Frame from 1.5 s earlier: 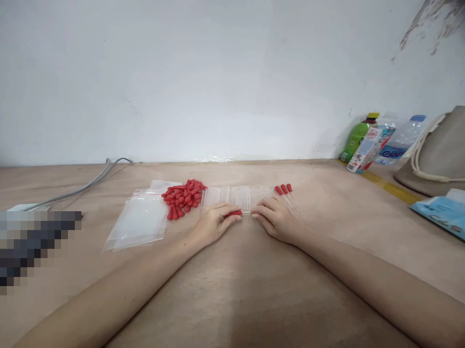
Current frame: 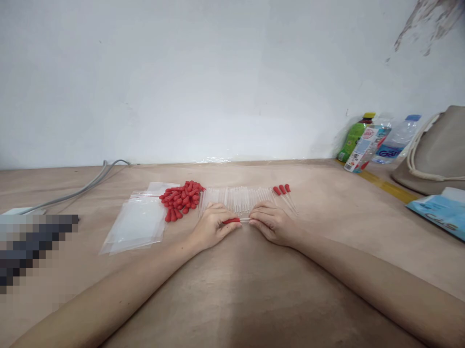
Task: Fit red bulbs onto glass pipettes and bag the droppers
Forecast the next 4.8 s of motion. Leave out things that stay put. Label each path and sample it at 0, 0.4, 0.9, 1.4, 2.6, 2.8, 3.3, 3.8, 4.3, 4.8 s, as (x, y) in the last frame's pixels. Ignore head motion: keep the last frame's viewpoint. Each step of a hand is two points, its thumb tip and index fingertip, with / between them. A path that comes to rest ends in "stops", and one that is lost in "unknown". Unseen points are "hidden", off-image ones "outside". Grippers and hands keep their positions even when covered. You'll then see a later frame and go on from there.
red rubber bulb: (232, 221) (232, 221) (273, 174) (277, 186) stops
clear glass pipette: (248, 220) (247, 220) (283, 184) (285, 196) hidden hidden hidden hidden hidden hidden
clear glass pipette: hidden hidden hidden hidden (273, 195) (273, 189) (265, 194) (264, 195) (255, 203) (249, 207)
left hand: (241, 225)/(241, 223) (241, 224)/(240, 224) (231, 218)/(232, 205) (230, 218)/(231, 213) (230, 217)/(231, 214) (223, 206)/(221, 205) (198, 194)/(193, 198) (198, 185)/(194, 189) (229, 209)/(231, 201) (235, 207)/(234, 203)
right hand: (253, 222)/(249, 224) (251, 222)/(247, 225) (281, 187)/(279, 185) (287, 194)/(286, 194) (276, 196)/(280, 203) (277, 192)/(280, 197) (271, 196)/(273, 199) (269, 198)/(267, 196) (261, 206)/(256, 206) (255, 211)/(250, 211)

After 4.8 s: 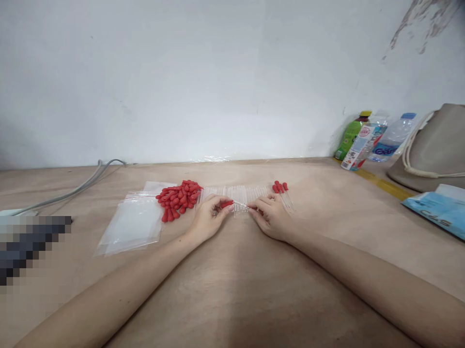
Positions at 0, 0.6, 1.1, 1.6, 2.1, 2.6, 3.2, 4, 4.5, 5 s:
red rubber bulb: (227, 204) (231, 212) (230, 212) (229, 216) (230, 218) (274, 176) (282, 183) stops
clear glass pipette: (246, 206) (247, 210) (248, 211) (247, 215) (246, 216) (283, 186) (290, 192) hidden hidden hidden
clear glass pipette: hidden hidden hidden hidden hidden hidden hidden (271, 194) (258, 196) (254, 199)
left hand: (232, 207)/(231, 202) (233, 212)/(238, 213) (235, 214)/(238, 214) (236, 219)/(239, 219) (236, 221)/(239, 219) (229, 217)/(233, 203) (229, 218)/(233, 211) (230, 218)/(232, 214) (199, 192)/(191, 194) (219, 200)/(216, 202)
right hand: (252, 210)/(247, 210) (253, 210)/(245, 211) (255, 210)/(249, 212) (250, 214)/(251, 220) (248, 215)/(249, 224) (279, 185)/(283, 192) (282, 188)/(287, 195) (274, 196)/(278, 206) (261, 199)/(263, 201) (260, 203)/(255, 203)

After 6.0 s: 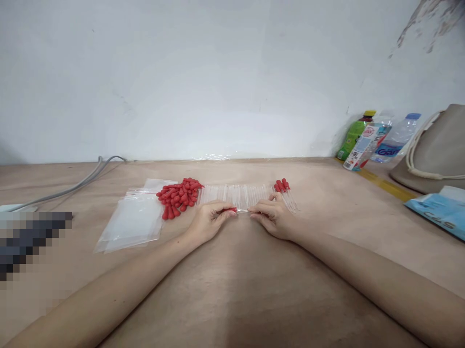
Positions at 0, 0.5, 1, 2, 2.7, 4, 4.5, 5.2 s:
red rubber bulb: (232, 210) (232, 217) (231, 219) (282, 179) (281, 179) hidden hidden hidden
clear glass pipette: (248, 211) (250, 216) (248, 217) (291, 189) hidden hidden hidden hidden
clear glass pipette: hidden hidden hidden hidden (272, 194) (258, 196) (249, 204) (246, 213)
left hand: (235, 213)/(237, 211) (238, 219)/(240, 219) (238, 221)/(240, 220) (230, 218)/(235, 212) (230, 218)/(234, 216) unknown
right hand: (253, 215)/(250, 216) (255, 215)/(251, 217) (250, 216)/(254, 224) (288, 187)/(293, 195) (274, 197)/(280, 206) (261, 197)/(260, 194) (255, 206)/(253, 206) (251, 211)/(249, 215)

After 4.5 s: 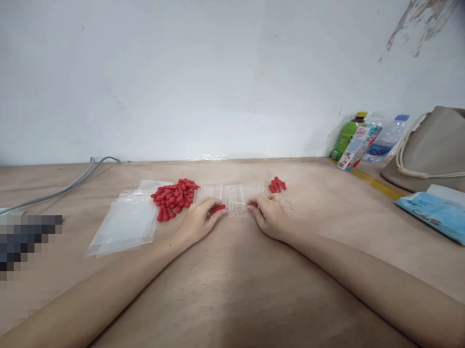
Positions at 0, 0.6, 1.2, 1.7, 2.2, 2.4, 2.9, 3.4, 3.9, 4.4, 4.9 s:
red rubber bulb: (219, 207) (225, 214) (224, 218) (222, 219) (267, 185) stops
clear glass pipette: (245, 205) (242, 213) (241, 217) (240, 218) (276, 196) (275, 196) (273, 197) hidden hidden hidden hidden
red rubber bulb: hidden hidden hidden hidden hidden hidden hidden hidden hidden (195, 187) (213, 206)
clear glass pipette: hidden hidden hidden hidden hidden hidden hidden (262, 195) (244, 207) stops
left hand: (225, 210)/(223, 209) (228, 216)/(230, 216) (230, 222)/(231, 220) (230, 223)/(229, 217) (218, 217)/(219, 203) (218, 217)/(220, 205) (218, 217)/(220, 207) (219, 216)/(220, 206) (199, 189)/(203, 186) (196, 185)/(196, 188) (214, 209)/(214, 200)
right hand: (251, 206)/(249, 207) (247, 212)/(244, 215) (244, 215)/(242, 219) (242, 215)/(244, 219) (279, 189)/(282, 197) (276, 192)/(277, 195) (268, 192)/(272, 196) (270, 197)/(271, 202) (250, 207)/(246, 203) (251, 207)/(245, 207) (250, 210)/(247, 209)

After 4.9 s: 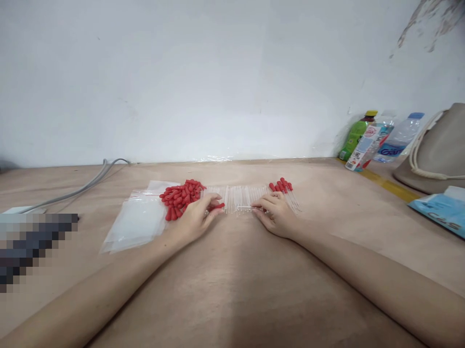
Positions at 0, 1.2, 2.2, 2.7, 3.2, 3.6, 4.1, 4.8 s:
red rubber bulb: (219, 206) (225, 217) (225, 221) (227, 219) (226, 217) (227, 220) (227, 218) (226, 222)
clear glass pipette: (250, 208) (243, 218) stops
left hand: (221, 209)/(221, 201) (227, 219)/(230, 218) (231, 224)/(234, 222) (232, 223)/(234, 222) (229, 221)/(232, 218) (232, 223)/(236, 220) (229, 223)/(232, 216) (233, 225)/(237, 221)
right hand: (256, 210)/(253, 210) (249, 221)/(247, 223) (249, 221)/(245, 223) (248, 218)/(251, 224) (249, 219)/(248, 219) (249, 217)/(248, 221) (249, 220)/(249, 219) (247, 218)/(249, 223)

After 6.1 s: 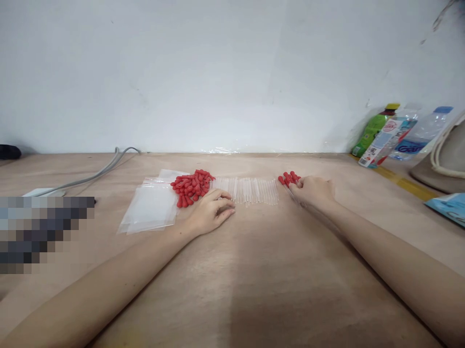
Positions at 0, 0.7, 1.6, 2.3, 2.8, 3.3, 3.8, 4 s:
red rubber bulb: hidden hidden hidden (216, 170) (235, 204) stops
clear glass pipette: hidden (274, 189) (260, 199) (255, 202) (254, 204) (253, 204) (252, 206) (251, 207)
left hand: (233, 211)/(237, 209) (233, 210)/(236, 211) (205, 170)/(208, 169) (217, 175)/(217, 167) (238, 208)/(234, 208) (240, 207)/(237, 200) (240, 206)/(241, 202) (240, 206)/(242, 205)
right hand: (294, 185)/(300, 197) (278, 186)/(281, 191) (260, 202)/(260, 200) (259, 203)/(256, 202) (261, 207)/(255, 206) (259, 208)/(253, 205) (258, 209)/(252, 206) (257, 211)/(250, 209)

